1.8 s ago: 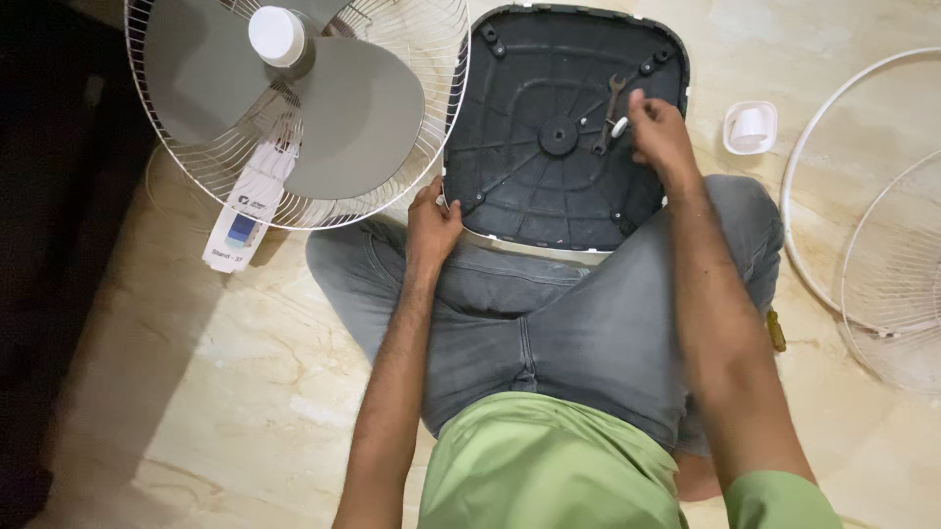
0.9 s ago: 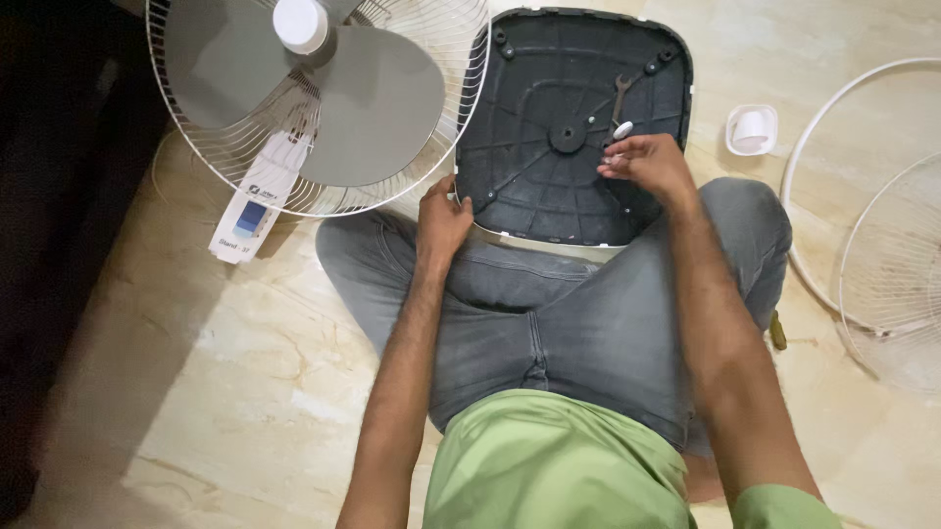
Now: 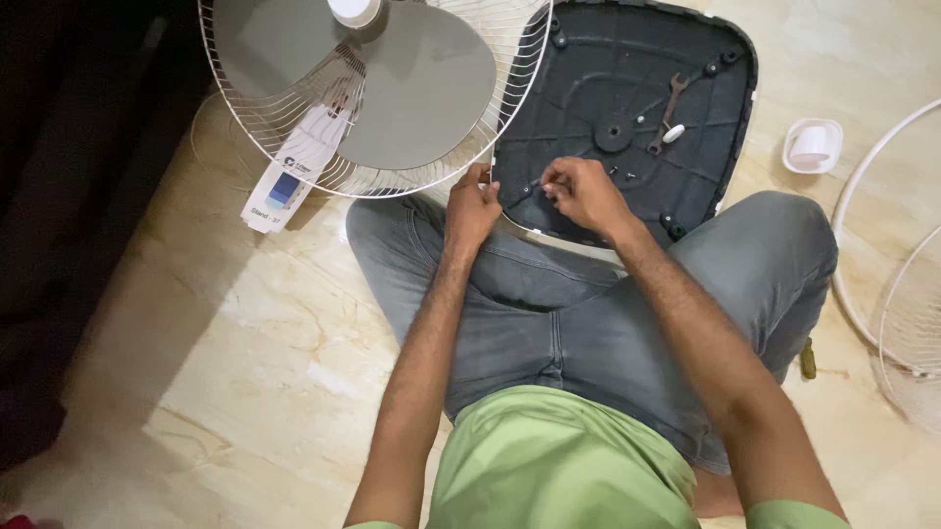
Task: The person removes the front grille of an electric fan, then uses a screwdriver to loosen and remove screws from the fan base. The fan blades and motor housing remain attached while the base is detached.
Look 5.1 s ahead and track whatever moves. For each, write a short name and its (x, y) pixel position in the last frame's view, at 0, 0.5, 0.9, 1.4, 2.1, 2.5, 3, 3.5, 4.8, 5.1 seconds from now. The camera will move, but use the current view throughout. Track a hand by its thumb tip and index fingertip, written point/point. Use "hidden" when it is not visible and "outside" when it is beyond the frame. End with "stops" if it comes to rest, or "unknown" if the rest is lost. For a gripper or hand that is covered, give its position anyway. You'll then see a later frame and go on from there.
small silver screw: (543, 184) (529, 185) (530, 185) (528, 189) (527, 186) (524, 185) (519, 184) hidden (525, 185) (525, 185)
right hand: (548, 189)/(543, 182) (537, 184)/(527, 179) (534, 186)/(528, 180) (541, 184)/(525, 182) (528, 193)/(524, 179) (536, 191)/(523, 186) (541, 192)/(520, 180) (533, 187)/(525, 183) (608, 162)/(600, 146) (609, 172)/(602, 162)

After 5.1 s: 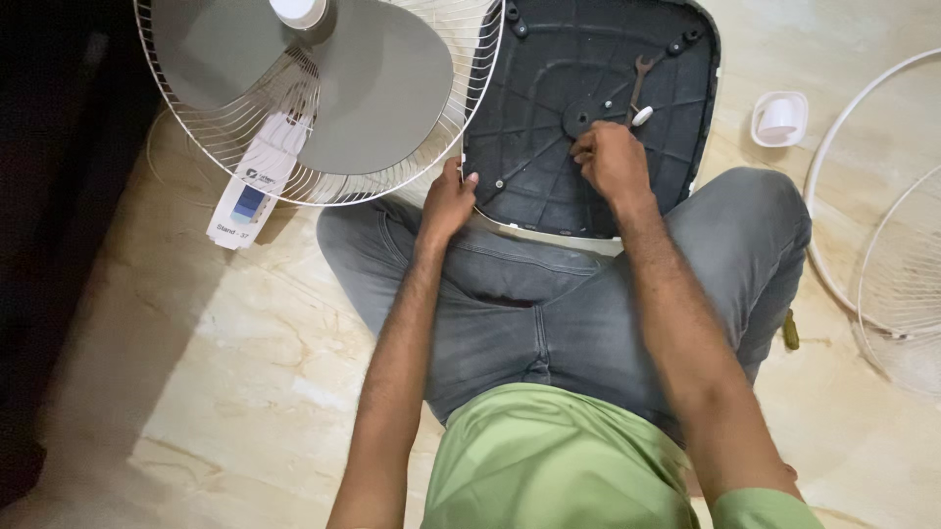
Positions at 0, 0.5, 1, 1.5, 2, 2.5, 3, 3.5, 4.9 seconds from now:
small silver screw: hidden (656, 154) (642, 199) (640, 201) hidden hidden hidden hidden (637, 201)
right hand: (582, 157)/(575, 148) (661, 158)/(661, 150) (664, 199)/(649, 187) (660, 203)/(642, 191) (647, 202)/(638, 195) stops

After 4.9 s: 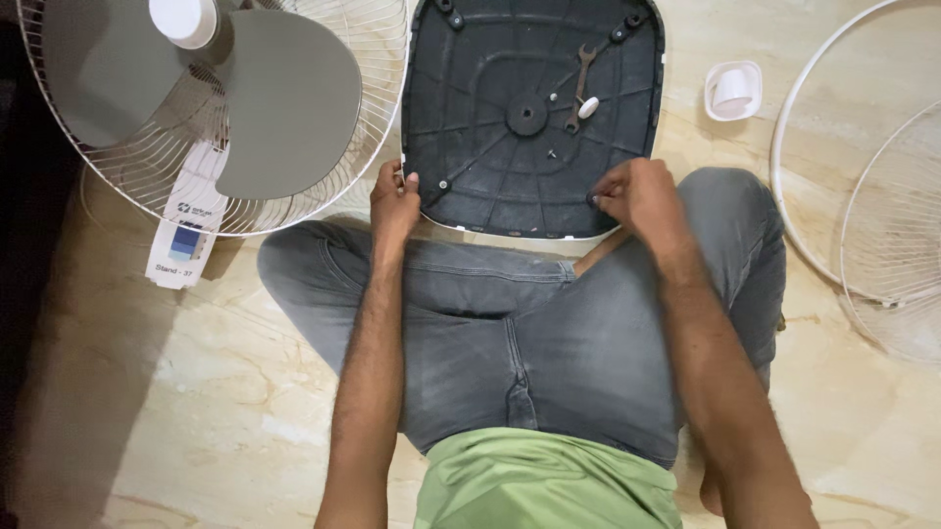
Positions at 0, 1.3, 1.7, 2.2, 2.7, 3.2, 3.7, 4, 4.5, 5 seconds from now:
yellow-handled screwdriver: (784, 319) (784, 319) (784, 319) (784, 319) (784, 319) (784, 319) (791, 322) (787, 318) (717, 165) (470, 179)
left hand: (413, 176)/(402, 162) (415, 174)/(403, 159) (414, 174)/(404, 161) (414, 173)/(404, 160) (413, 175)/(403, 161) (411, 176)/(400, 163) (413, 182)/(403, 168) (418, 177)/(405, 164) (446, 194)/(415, 182) (449, 209)/(431, 175)
right hand: (601, 204)/(596, 188) (596, 205)/(597, 193) (590, 200)/(604, 193) (598, 202)/(597, 188) (598, 203)/(605, 195) (591, 204)/(605, 199) (784, 326)/(804, 316) (792, 327)/(797, 325) (745, 170)/(756, 155) (479, 178)/(463, 160)

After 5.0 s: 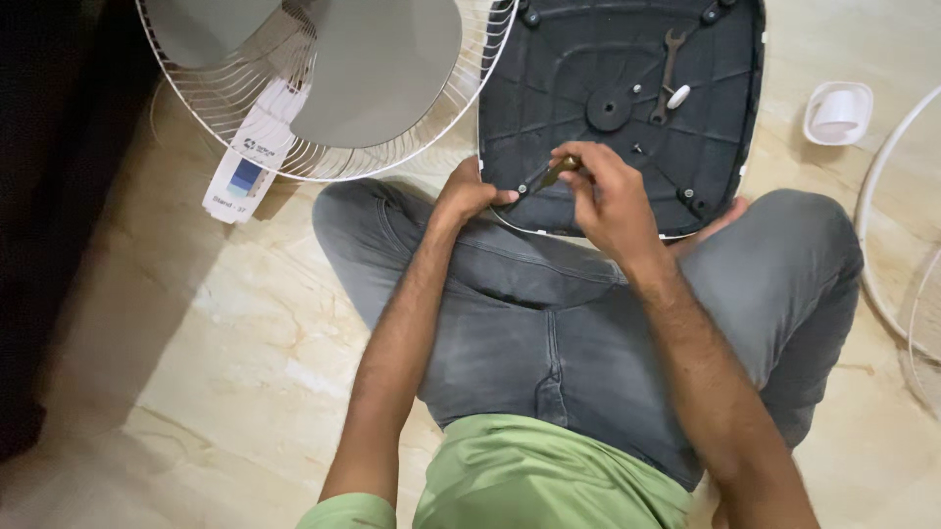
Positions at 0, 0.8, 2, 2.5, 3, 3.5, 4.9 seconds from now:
yellow-handled screwdriver: (559, 170) (542, 177) (549, 177) (552, 176) (544, 178) (528, 185) (535, 179)
left hand: (515, 198)/(501, 160) (517, 193)/(491, 153) (523, 185)/(485, 142) stops
right hand: (568, 171)/(557, 149) (543, 184)/(541, 162) (544, 184)/(551, 166) (546, 181)/(552, 162) (538, 187)/(546, 158) (526, 190)/(529, 175) (530, 184)/(544, 187)

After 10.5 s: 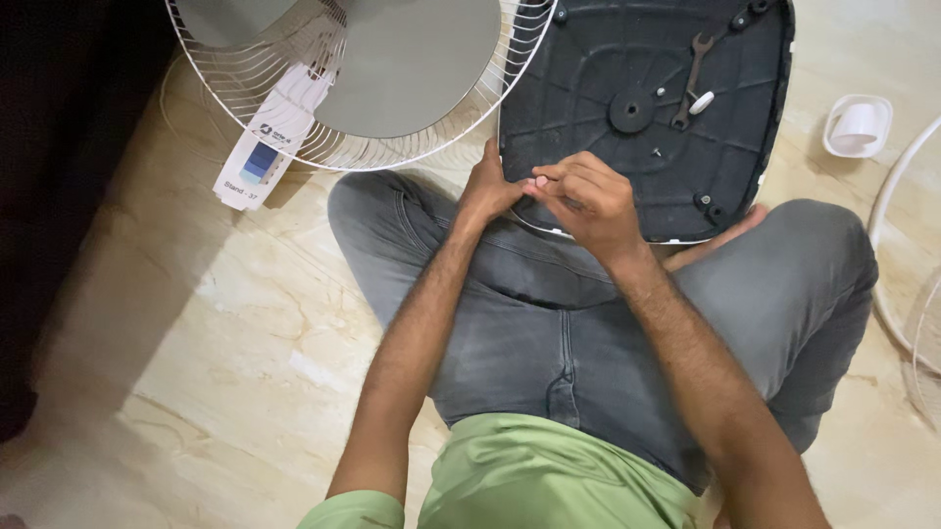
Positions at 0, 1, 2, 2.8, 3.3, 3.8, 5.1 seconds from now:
black square fan base: (640, 106) (642, 105) (643, 108) (641, 105) (637, 105) (615, 107) (619, 96)
yellow-handled screwdriver: (541, 181) (547, 177) (557, 176) (547, 176) (573, 157) (698, 150) (609, 199)
left hand: (535, 184)/(496, 138) (528, 181)/(497, 141) (528, 181)/(496, 142) (526, 180)/(495, 134) (523, 176)/(501, 138) (465, 145)/(430, 130) (546, 198)/(548, 196)
right hand: (527, 191)/(550, 191) (538, 192)/(546, 183) (540, 175)/(563, 185) (542, 190)/(546, 184) (571, 165)/(577, 152) (743, 129)/(759, 116) (616, 202)/(612, 189)

